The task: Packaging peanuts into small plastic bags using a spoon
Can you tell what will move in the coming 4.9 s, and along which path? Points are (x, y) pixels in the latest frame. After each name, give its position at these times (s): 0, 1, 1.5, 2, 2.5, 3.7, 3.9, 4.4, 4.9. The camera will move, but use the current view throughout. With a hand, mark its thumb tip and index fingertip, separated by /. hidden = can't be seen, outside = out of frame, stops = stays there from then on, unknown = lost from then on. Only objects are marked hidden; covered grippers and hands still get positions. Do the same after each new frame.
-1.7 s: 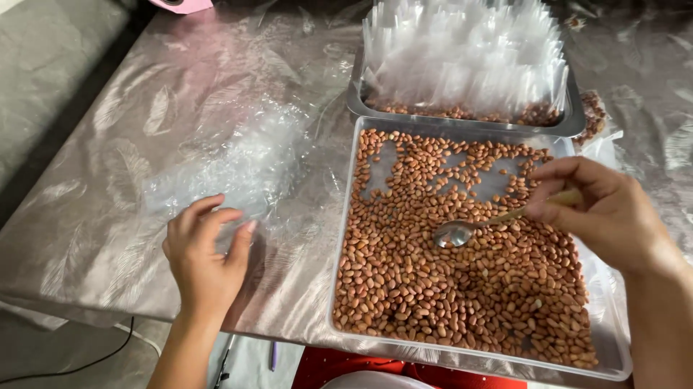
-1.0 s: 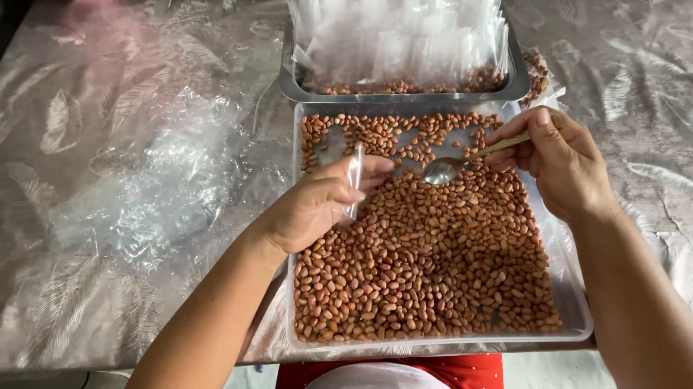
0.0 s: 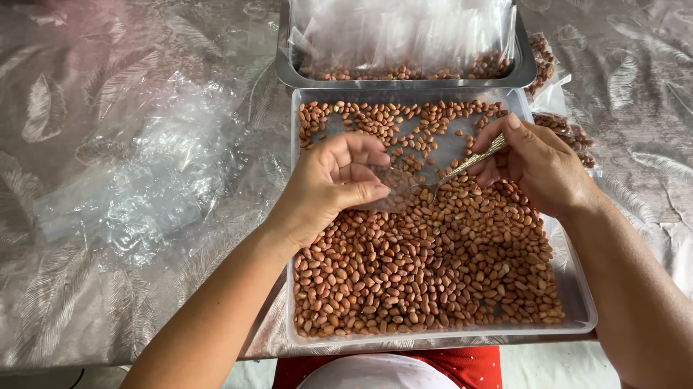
metal spoon with gold handle: (453, 174) (505, 145) (494, 157) (487, 159) (458, 166) (491, 139) (463, 156) (464, 159) (425, 210)
small clear plastic bag: (390, 190) (393, 193) (395, 200) (394, 206) (383, 211) (384, 206) (378, 210) (372, 176) (404, 201)
left hand: (380, 193)/(381, 150) (394, 209)/(392, 161) (396, 217)/(398, 172) (398, 213)/(401, 172) (383, 185)/(397, 188) (378, 182)/(399, 186) (385, 180)/(397, 185) (381, 188)/(373, 175) (398, 208)/(392, 213)
right hand: (515, 114)/(479, 147) (604, 81)/(552, 118) (597, 92)/(540, 123) (586, 96)/(531, 127) (552, 147)/(507, 156) (586, 86)/(544, 110) (543, 138)/(506, 144) (517, 143)/(489, 150) (461, 220)/(440, 188)

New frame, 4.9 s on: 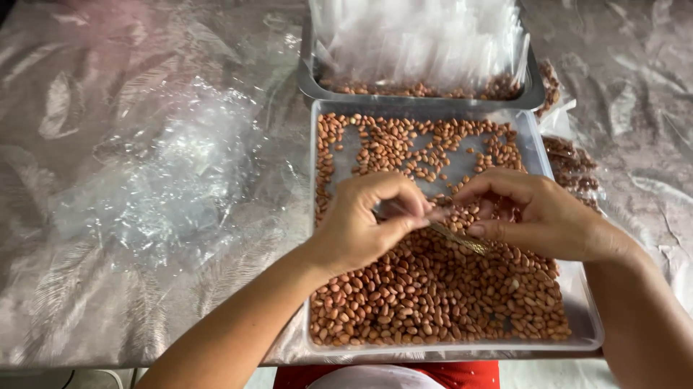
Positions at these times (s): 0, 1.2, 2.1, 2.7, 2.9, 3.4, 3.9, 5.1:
metal spoon with gold handle: (442, 229) (442, 229) (432, 218) (441, 208) (465, 192) (498, 179) (473, 202) (509, 183)
small clear plastic bag: (429, 212) (402, 72) hidden hidden hidden hidden hidden hidden
small clear plastic bag: hidden hidden hidden (244, 103) (358, 147) (398, 209) (393, 194) (418, 199)
left hand: (421, 218)/(418, 222) (401, 181)/(396, 163) (286, 103)/(293, 85) (247, 96)/(256, 91) (348, 130)/(356, 125) (407, 209)/(412, 184) (384, 176)/(390, 139) (402, 210)/(403, 186)
right hand: (477, 234)/(458, 202) (410, 85)/(399, 80) (462, 232)/(464, 224) (483, 216)/(479, 217) (515, 176)/(499, 177) (566, 140)/(535, 155) (542, 159)/(515, 177) (590, 135)/(564, 156)

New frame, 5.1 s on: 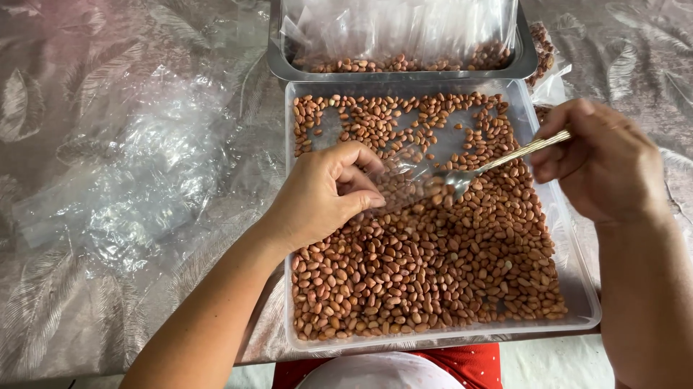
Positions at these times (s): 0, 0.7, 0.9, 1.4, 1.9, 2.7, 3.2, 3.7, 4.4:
metal spoon with gold handle: (494, 163) (476, 166) (500, 137) (456, 164) (499, 126) (501, 125) (483, 144) (485, 141) (423, 201)
small clear plastic bag: (396, 188) (408, 196) (395, 195) (386, 180) (392, 178) (400, 190) (393, 192) (362, 178) (377, 183)
left hand: (380, 201)/(380, 175) (386, 227)/(399, 177) (382, 216)/(396, 179) (375, 202)/(381, 164) (378, 206)/(387, 170) (379, 214)/(389, 176) (380, 212)/(391, 173) (364, 174)/(369, 151) (381, 183)/(379, 177)
right hand: (580, 103)/(552, 130) (578, 152)/(542, 158) (619, 119)/(578, 128) (519, 135)/(493, 147) (602, 91)/(568, 110) (616, 97)/(577, 114) (591, 115)/(556, 126) (572, 120)/(544, 130) (423, 210)/(415, 187)

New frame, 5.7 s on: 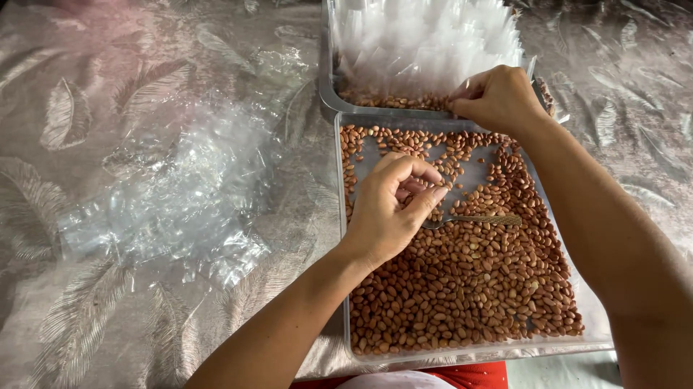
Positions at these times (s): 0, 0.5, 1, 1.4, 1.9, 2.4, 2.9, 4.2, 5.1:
metal spoon with gold handle: (463, 218) (463, 218) (463, 218) (479, 222) (515, 207) (510, 202) (518, 202) (574, 186) (557, 201)
small clear plastic bag: hidden hidden hidden hidden (198, 231) (441, 191) (432, 199) (461, 218) (449, 222)
left hand: (441, 195)/(438, 189) (435, 196)/(436, 190) (439, 199)/(446, 193) (252, 231)/(227, 201) (208, 224)/(204, 214) (427, 200)/(450, 164) (418, 187)/(417, 161) (456, 226)/(462, 204) (441, 239)/(456, 211)
right hand: (459, 107)/(461, 108) (444, 120)/(450, 95) (486, 224)/(481, 212) (486, 231)/(476, 216) (516, 204)/(513, 189) (542, 166)/(523, 184) (550, 167)/(533, 183) (632, 156)/(613, 174) (610, 200)/(590, 210)

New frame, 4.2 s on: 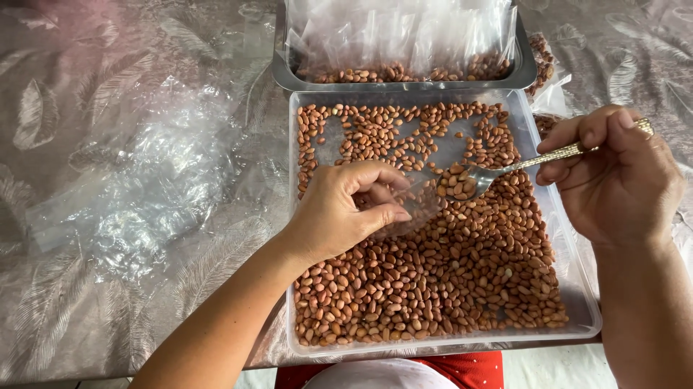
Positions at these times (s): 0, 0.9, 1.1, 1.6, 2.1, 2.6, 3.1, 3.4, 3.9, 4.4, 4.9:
metal spoon with gold handle: (536, 161) (499, 183) (544, 144) (460, 181) (525, 141) (500, 162) (538, 133) (463, 178) (444, 200) (427, 203) (427, 203)
small clear plastic bag: (409, 205) (405, 209) (391, 195) (390, 171) (400, 207) (399, 210) (388, 192) (372, 169) (373, 177) (396, 180) (397, 168)
left hand: (405, 215)/(408, 190) (397, 228)/(411, 196) (387, 202)/(396, 181) (382, 188)/(388, 159) (390, 214)/(407, 180) (390, 216)/(408, 179) (386, 207)/(398, 163) (383, 191)/(384, 164) (377, 185)/(376, 173) (393, 191)/(391, 182) (389, 178)/(389, 171)
right hand: (621, 116)/(595, 140) (579, 175)/(554, 188) (652, 114)/(612, 134) (508, 157)/(486, 168) (610, 111)/(584, 127) (579, 137)/(551, 150) (637, 115)/(604, 132) (521, 158)/(499, 165) (476, 198)/(471, 198) (432, 202)/(415, 181) (406, 195)/(395, 179)

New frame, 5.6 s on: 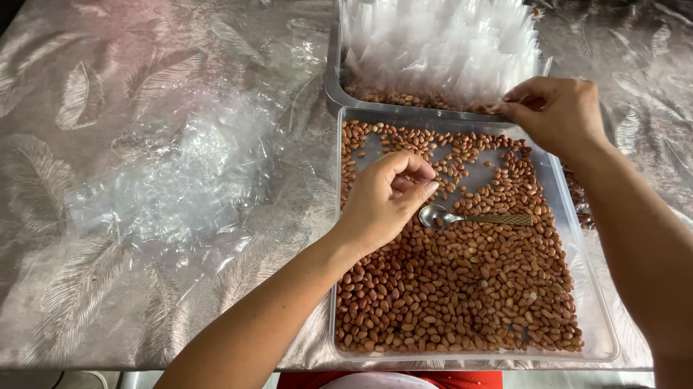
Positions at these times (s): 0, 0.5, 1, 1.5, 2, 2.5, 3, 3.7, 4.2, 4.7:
metal spoon with gold handle: (474, 218) (474, 218) (474, 218) (477, 219) (482, 223) (478, 225) (480, 223) (508, 194) (491, 208) (489, 210)
small clear plastic bag: (505, 95) (487, 95) hidden hidden hidden hidden hidden hidden hidden hidden
small clear plastic bag: hidden hidden hidden hidden (231, 110) (267, 87) (289, 80) (374, 124) (400, 154) (387, 143)
left hand: (433, 190)/(432, 185) (428, 194)/(429, 185) (422, 193)/(430, 185) (245, 130)/(214, 124) (220, 121)/(222, 124) (261, 112)/(245, 78) (287, 113)/(284, 80) (385, 162)/(382, 135) (386, 177)/(418, 137) (382, 160)/(397, 125)
right hand: (507, 108)/(513, 102) (483, 107)/(495, 109) (513, 139)/(535, 95) (490, 227)/(490, 221) (488, 230)/(495, 224) (487, 229)/(494, 226) (488, 227)/(495, 222) (540, 173)/(519, 174) (514, 184)/(495, 191) (510, 187)/(493, 193)

